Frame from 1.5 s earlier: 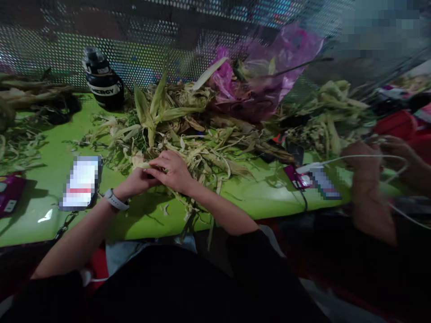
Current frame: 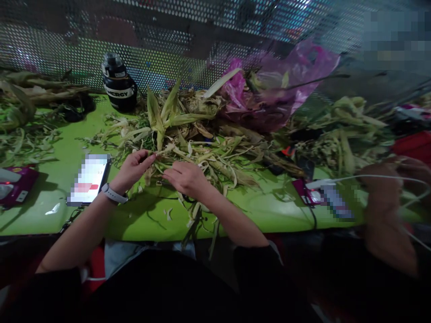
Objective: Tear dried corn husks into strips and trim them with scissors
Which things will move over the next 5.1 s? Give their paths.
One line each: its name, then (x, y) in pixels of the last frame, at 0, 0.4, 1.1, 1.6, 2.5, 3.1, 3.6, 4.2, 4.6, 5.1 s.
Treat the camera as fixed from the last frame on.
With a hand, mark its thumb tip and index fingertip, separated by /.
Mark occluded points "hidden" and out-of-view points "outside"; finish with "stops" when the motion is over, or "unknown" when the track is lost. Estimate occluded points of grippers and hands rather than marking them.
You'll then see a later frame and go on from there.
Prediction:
pale corn husk strip: (164, 155) (172, 165) (178, 176) (178, 154) (166, 168) (169, 167) (166, 161) (172, 168) (165, 159) (162, 149)
left hand: (159, 157)/(154, 163) (168, 175)/(162, 180) (156, 159)/(156, 162) (153, 157)/(146, 159) (161, 164)/(156, 159) (164, 167)/(160, 161) (164, 165)/(157, 154) (167, 171)/(158, 161) (166, 174)/(166, 169) (168, 179)/(170, 177)
right hand: (164, 177)/(168, 176) (175, 157)/(176, 158) (171, 166)/(170, 163) (193, 159)/(185, 153) (162, 173)/(166, 170) (168, 167)/(174, 174) (168, 167)/(167, 165) (166, 158)/(171, 164) (152, 145)/(157, 147) (148, 116)/(158, 125)

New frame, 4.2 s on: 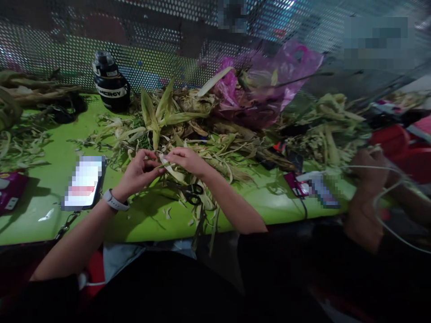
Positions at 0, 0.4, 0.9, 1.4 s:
pale corn husk strip: (170, 168) (163, 159) (159, 148) (157, 157)
left hand: (165, 171)/(156, 161) (164, 173)/(164, 168) (166, 178)/(168, 177) (154, 160)/(154, 163)
right hand: (164, 158)/(169, 164) (149, 145)/(154, 147) (144, 116)/(154, 125) (159, 152)/(166, 156)

